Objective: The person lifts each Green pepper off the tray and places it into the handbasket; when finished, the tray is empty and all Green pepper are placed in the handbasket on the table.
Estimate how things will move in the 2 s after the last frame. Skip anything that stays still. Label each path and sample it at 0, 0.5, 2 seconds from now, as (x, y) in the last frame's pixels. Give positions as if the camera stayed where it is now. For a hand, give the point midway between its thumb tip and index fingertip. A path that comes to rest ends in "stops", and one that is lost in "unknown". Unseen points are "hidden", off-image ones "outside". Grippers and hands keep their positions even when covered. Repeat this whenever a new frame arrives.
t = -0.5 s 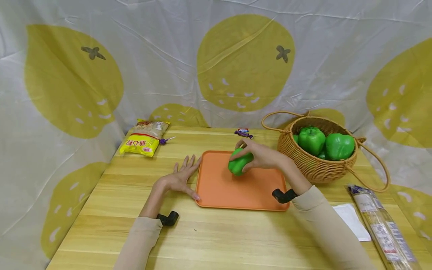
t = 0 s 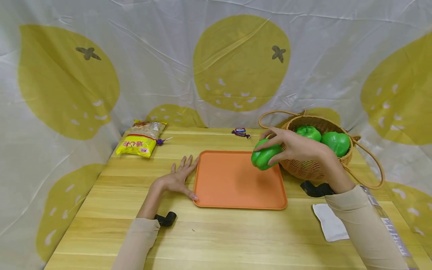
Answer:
green bell pepper: (266, 154) (301, 131) (319, 123)
right hand: (259, 159) (293, 129) (306, 117)

